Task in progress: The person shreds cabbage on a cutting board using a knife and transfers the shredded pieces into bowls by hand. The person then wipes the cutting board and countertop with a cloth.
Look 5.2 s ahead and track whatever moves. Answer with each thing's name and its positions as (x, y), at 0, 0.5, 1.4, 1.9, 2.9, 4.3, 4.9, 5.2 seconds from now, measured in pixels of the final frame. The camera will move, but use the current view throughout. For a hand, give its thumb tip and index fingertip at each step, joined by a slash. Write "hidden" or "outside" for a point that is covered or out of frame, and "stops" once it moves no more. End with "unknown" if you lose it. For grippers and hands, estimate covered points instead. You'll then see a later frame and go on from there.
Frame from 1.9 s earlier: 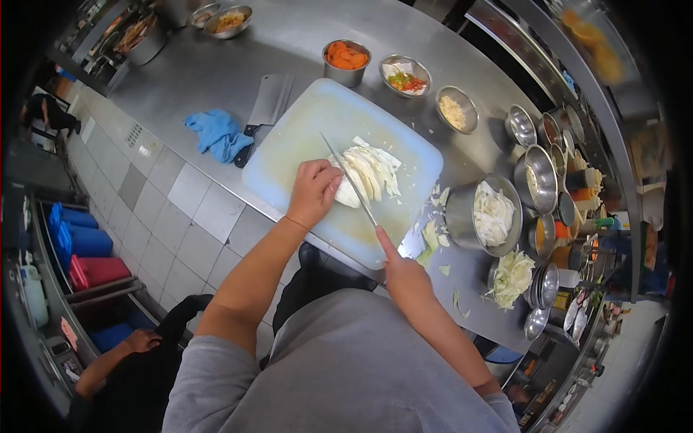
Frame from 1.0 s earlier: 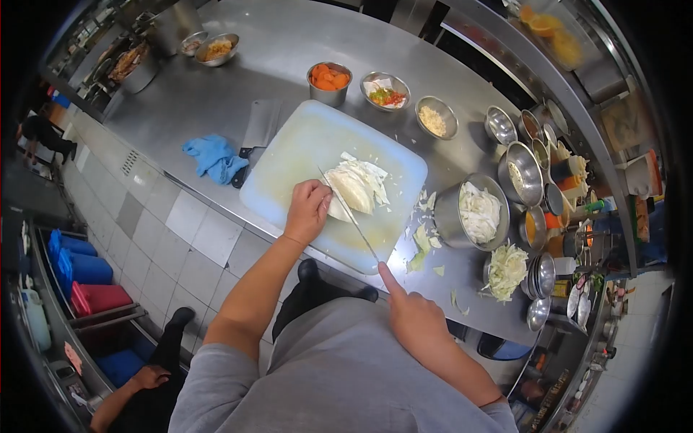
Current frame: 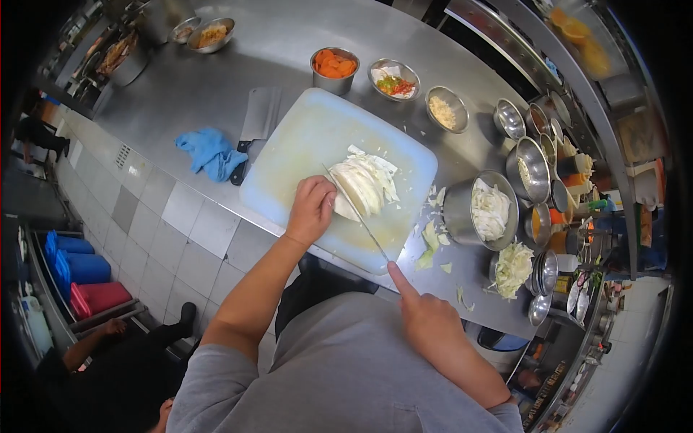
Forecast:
chef's knife with orange handle: (364, 225) (365, 224) (363, 190) (382, 233) (375, 221) (416, 219) stops
white cabbage wedge: (352, 193) (352, 193) (358, 193) (361, 191) (362, 187) (374, 200) (518, 218) (493, 219)
left hand: (331, 193)/(333, 187) (332, 193)/(334, 187) (348, 211)/(344, 194) (348, 213)/(346, 196) (343, 204)/(344, 196) (367, 217)/(394, 186) (514, 238)/(538, 200) (506, 235)/(509, 199)
right hand: (402, 303)/(393, 263) (403, 302)/(394, 262) (396, 263)/(394, 226) (432, 301)/(422, 268) (432, 287)/(417, 250) (465, 276)/(482, 262) (471, 281)/(480, 273) (471, 282)/(479, 274)

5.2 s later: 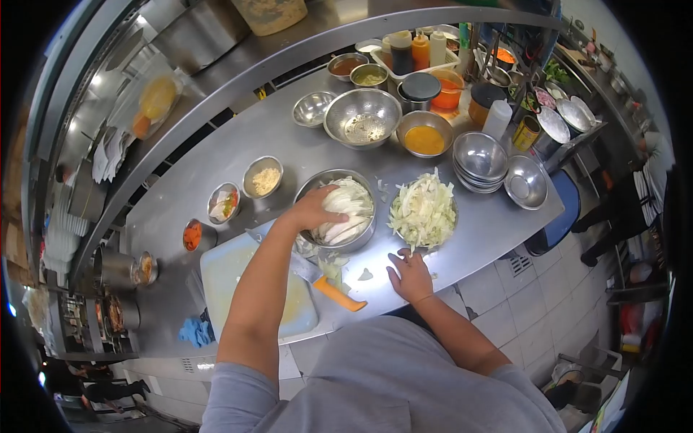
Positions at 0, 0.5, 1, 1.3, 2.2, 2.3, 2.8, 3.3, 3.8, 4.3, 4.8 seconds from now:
left hand: (346, 219)/(334, 184) (315, 195)/(309, 186) (319, 191)/(322, 179) (330, 194)/(317, 180) (268, 270)/(246, 264) (288, 265)/(276, 257) (292, 230)/(289, 227) (456, 229)/(440, 178) (446, 234)/(436, 185) (433, 229)/(441, 195) (430, 212)/(428, 178)
right hand: (390, 267)/(391, 254) (390, 267)/(391, 254) (388, 266)/(389, 252) (385, 269)/(383, 256) (381, 274)/(379, 261) (381, 275)/(379, 262) (428, 274)/(433, 256) (470, 212)/(468, 201) (455, 240)/(458, 215) (448, 243)/(459, 212) (437, 254)/(463, 209)

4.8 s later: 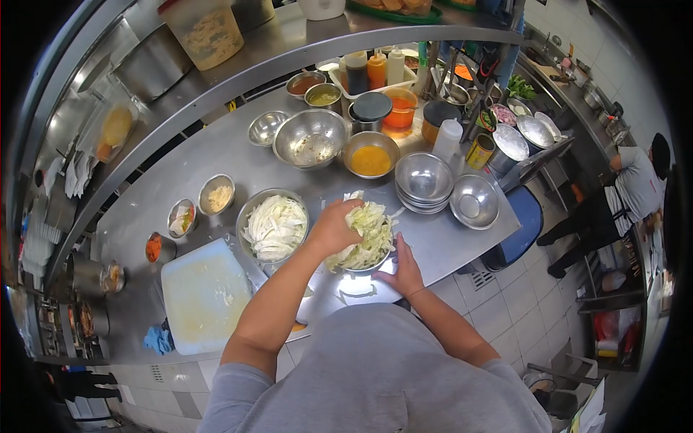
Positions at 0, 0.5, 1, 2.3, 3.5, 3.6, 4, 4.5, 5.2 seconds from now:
large deep steel bowl: (274, 227) (274, 227) (274, 227) (274, 227) (278, 234) (281, 241) (278, 247) (283, 245) (286, 240)
bunch of shredded green cabbage: (366, 223) (297, 201) (281, 218) (275, 220) hidden hidden hidden hidden hidden
bunch of shredded green cabbage: hidden (359, 235) (359, 235) (370, 227) (288, 225) (291, 232) (276, 242) (285, 237) (286, 236)
left hand: (360, 235)/(360, 201) (294, 223)/(297, 182) (287, 228)/(276, 198) (365, 245)/(366, 202) (290, 251)/(289, 215) (296, 260)/(294, 222) (288, 274)/(255, 227) (293, 263)/(258, 217) (262, 249)/(230, 239)
right hand: (373, 274)/(400, 231) (371, 274)/(398, 230) (371, 274)/(397, 229) (377, 270)/(389, 235) (348, 270)/(351, 233) (319, 268)/(324, 226) (270, 243)/(281, 200) (269, 235)/(278, 211) (260, 235)/(253, 203)

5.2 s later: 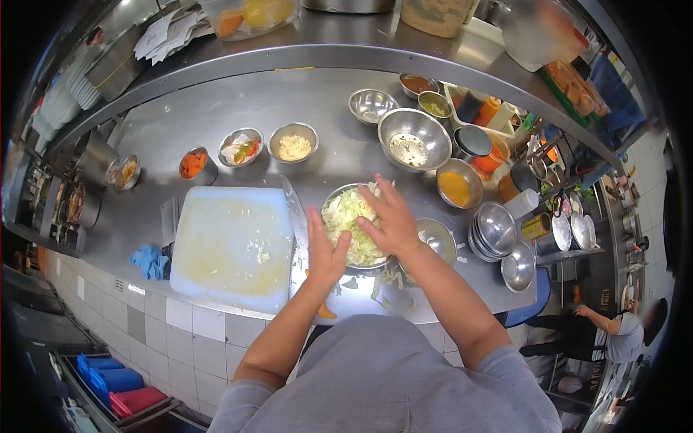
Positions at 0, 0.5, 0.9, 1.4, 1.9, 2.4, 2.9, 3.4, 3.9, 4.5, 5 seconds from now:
medium steel mixing bowl: (429, 247) (429, 247) (429, 247) (426, 252) (425, 260) stops
bunch of shredded green cabbage: (352, 224) (352, 224) (352, 224) (352, 224) (352, 224) (352, 224) (362, 220) (364, 219) stops
left hand: (354, 232)/(316, 202) (376, 221)/(352, 194) (393, 236)/(386, 210) (450, 296)/(444, 259) (446, 265)/(440, 258) (393, 248)/(376, 205) (375, 235)/(339, 197) (372, 233)/(349, 195) (342, 202)/(328, 190) (373, 257)/(361, 191) (325, 246)/(312, 226)
right hand: (360, 217)/(368, 181) (369, 208)/(372, 192) (406, 225)/(399, 203) (457, 253)/(460, 242) (458, 253)/(460, 241) (417, 229)/(425, 211) (379, 206)/(376, 194) (385, 209)/(386, 192) (386, 211)/(385, 186) (370, 221)/(371, 196) (430, 268)/(439, 245)

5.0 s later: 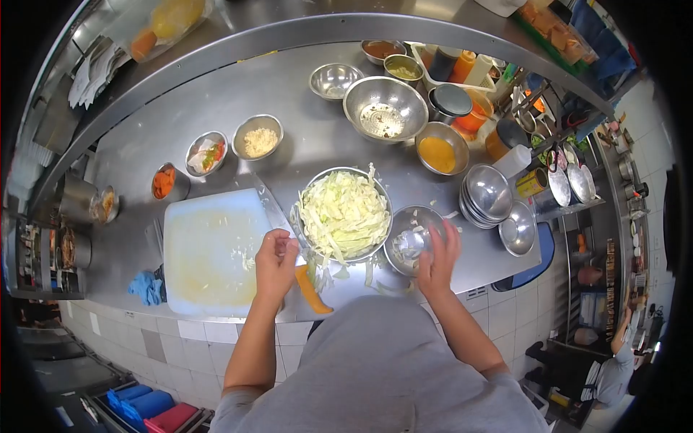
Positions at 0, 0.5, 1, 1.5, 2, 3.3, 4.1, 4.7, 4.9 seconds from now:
large deep steel bowl: (344, 215) (346, 200) (350, 197) (350, 197) (350, 197) (350, 197) (353, 211) stops
medium steel mixing bowl: (417, 240) (448, 254) (477, 288) (445, 253) (438, 238) stops
bunch of shredded green cabbage: (344, 213) (348, 198) (358, 197) (358, 197) (358, 197) (358, 197) (351, 210) (359, 210) (357, 211)
left hand: (302, 244)/(287, 225) (319, 223)/(316, 218) (407, 271)/(395, 243) (413, 229)/(412, 222) (333, 212)/(318, 192) (352, 187)/(359, 174) (326, 230)/(311, 202) (358, 222)/(323, 187) (344, 240)/(315, 185)
right hand: (419, 250)/(426, 225) (454, 291)/(454, 286) (478, 320)/(481, 315) (460, 287)/(459, 280) (462, 280)/(464, 260) (447, 290)/(449, 275) (386, 203)/(392, 181) (361, 187)/(367, 175) (373, 223)/(373, 172)

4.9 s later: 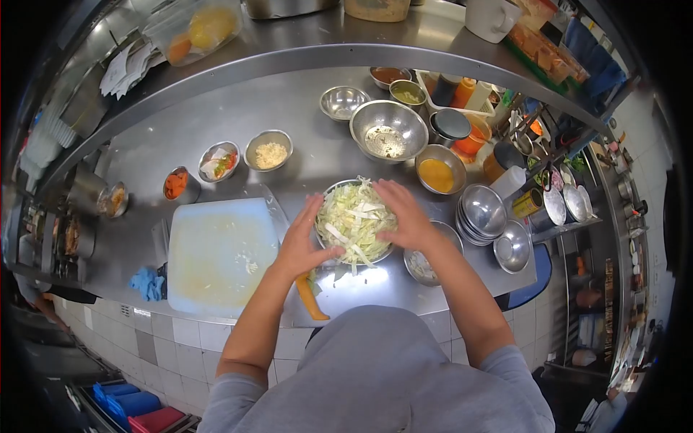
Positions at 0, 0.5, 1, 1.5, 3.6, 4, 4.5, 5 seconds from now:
large deep steel bowl: (355, 223) (355, 223) (359, 222) (365, 228) hidden (494, 316) stops
bunch of shredded green cabbage: (355, 221) (355, 221) (359, 219) (363, 224) hidden (498, 311) stops
left hand: (344, 244)/(321, 194) (356, 255)/(347, 188) (327, 234)/(323, 229) (342, 254)/(348, 247) unknown
right hand: (371, 230)/(373, 185) (364, 253)/(359, 194) (410, 285)/(435, 242) (463, 359)/(471, 358) unknown

